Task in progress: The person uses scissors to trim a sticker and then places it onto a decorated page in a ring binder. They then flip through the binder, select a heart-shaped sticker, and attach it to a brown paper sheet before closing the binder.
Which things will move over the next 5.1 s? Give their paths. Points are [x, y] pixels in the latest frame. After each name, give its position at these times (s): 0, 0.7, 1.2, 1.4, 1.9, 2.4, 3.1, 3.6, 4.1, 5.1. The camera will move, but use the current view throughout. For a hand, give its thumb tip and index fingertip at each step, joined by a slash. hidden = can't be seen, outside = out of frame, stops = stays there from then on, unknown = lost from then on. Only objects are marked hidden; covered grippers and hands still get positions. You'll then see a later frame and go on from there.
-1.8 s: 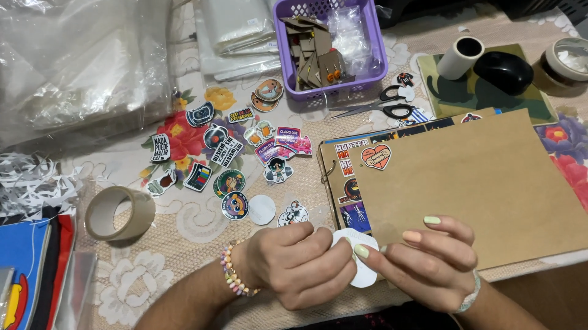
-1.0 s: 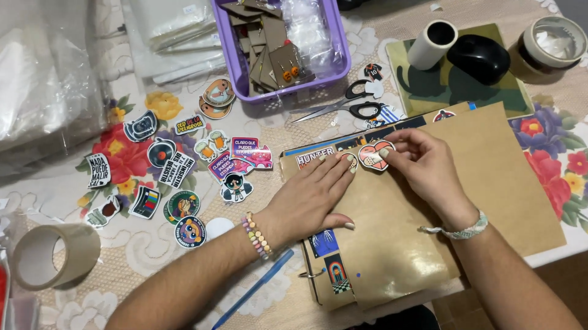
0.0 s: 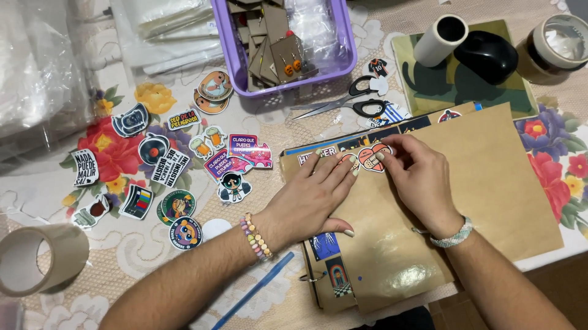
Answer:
heart-shaped bandage sticker: [374, 157] [376, 155] [379, 165] [380, 172] [461, 144] outside [572, 81] [530, 70] [534, 71] outside
brown hole-punched paper sheet: [437, 204] [437, 204] [426, 191] [425, 194] [509, 162] outside [562, 144] [535, 138] [535, 138] outside
left hand: [353, 238]/[353, 172] [353, 239]/[354, 172] [359, 296]/[339, 260] [370, 304]/[349, 270] [383, 297]/[387, 274] [404, 294]/[391, 295] [360, 292]/[369, 283] [376, 316]/[383, 314] [384, 322]/[379, 306] [468, 298]/[459, 294]
right hand: [383, 157]/[384, 143] [382, 177]/[371, 165] [534, 209]/[574, 186] [536, 216]/[540, 208] outside outside unknown

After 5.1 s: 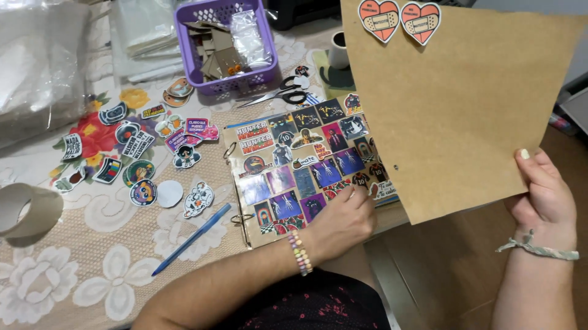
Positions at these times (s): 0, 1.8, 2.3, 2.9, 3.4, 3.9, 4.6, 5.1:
heart-shaped bandage sticker: [420, 22] hidden hidden [387, 55] [266, 122] [247, 128] [243, 124] [237, 119]
brown hole-punched paper sheet: [459, 105] hidden hidden [421, 121] [303, 157] [272, 160] [260, 159] [254, 149]
brown binder page covered in stickers: [311, 167] [330, 164] [325, 163] [275, 154] [118, 212] [156, 230] [153, 221] [153, 221]
left hand: [367, 220]/[361, 219] [428, 204]/[437, 204] [439, 175]/[432, 202] [246, 156]/[244, 136] outside [17, 325]/[18, 316] [233, 257]/[221, 248] [231, 256]/[233, 240]

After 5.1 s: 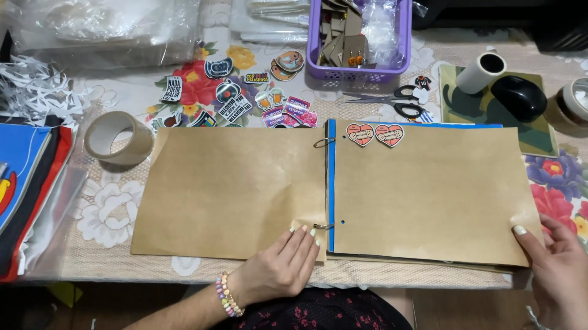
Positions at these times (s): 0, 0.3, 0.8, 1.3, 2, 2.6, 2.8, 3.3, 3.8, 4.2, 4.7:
heart-shaped bandage sticker: [389, 135] [397, 133] [397, 133] [397, 133] [397, 133] [397, 133] [397, 133] [397, 133] [397, 133] [391, 139] [380, 151]
brown hole-punched paper sheet: [430, 191] [438, 191] [438, 191] [438, 191] [438, 191] [438, 191] [438, 191] [438, 191] [444, 186] [435, 195] [411, 214]
left hand: [312, 261]/[314, 244] [321, 254]/[313, 243] [321, 235]/[313, 231] [316, 271]/[300, 240] [303, 253]/[305, 241] [327, 230]/[326, 223] [331, 231]/[319, 231] [328, 229]/[327, 227] [322, 231]/[319, 228] stops
right hand: [519, 228]/[533, 215] [519, 229]/[555, 218] [332, 235]/[325, 219] [330, 230]/[326, 235] [339, 230]/[331, 226] [340, 230]/[338, 226] [337, 229]/[341, 224] [334, 227]/[341, 228] [359, 263]/[371, 226] [375, 253]/[371, 242] [339, 267]/[334, 252]

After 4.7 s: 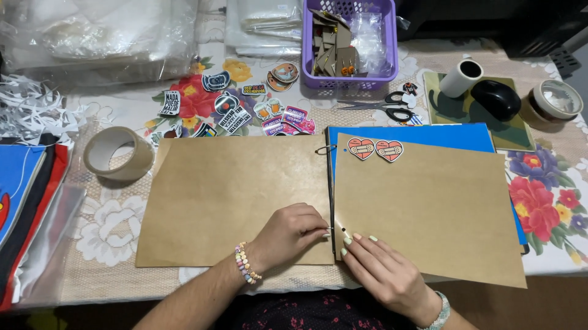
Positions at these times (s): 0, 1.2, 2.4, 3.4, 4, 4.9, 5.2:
heart-shaped bandage sticker: [389, 150] [393, 127] [401, 126] stops
brown hole-punched paper sheet: [423, 207] [428, 190] [429, 197] stops
metal binder ring: [331, 229] [337, 211] [339, 216] stops
left hand: [330, 235]/[326, 231] [315, 232]/[311, 236] [320, 160]/[317, 152] [322, 154]/[322, 150] [324, 142]/[326, 145] [325, 144]/[331, 144] [326, 152]/[327, 142]
right hand: [352, 267]/[345, 253] [347, 225]/[344, 223] [348, 151]/[344, 143] [342, 150]/[340, 149] [332, 136]/[330, 131] [335, 135]/[329, 134] [335, 137]/[325, 126]

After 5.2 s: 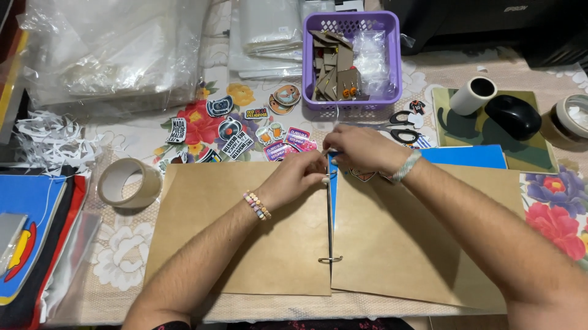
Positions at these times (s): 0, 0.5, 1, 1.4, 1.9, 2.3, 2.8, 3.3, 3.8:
left hand: [325, 179]/[327, 169] [317, 178]/[317, 176] [319, 176]/[316, 175] [325, 174]/[326, 173] [330, 178]/[329, 166] [330, 179]/[330, 176] [330, 179]/[327, 175] [327, 178]/[326, 176] [327, 176]/[322, 179]
right hand: [336, 160]/[327, 148] [332, 176]/[334, 177] [340, 164]/[332, 158] [344, 157]/[345, 151] [340, 150]/[341, 156] [338, 145]/[335, 149] [328, 148]/[339, 155] [338, 147]/[342, 150] [332, 156]/[342, 161]

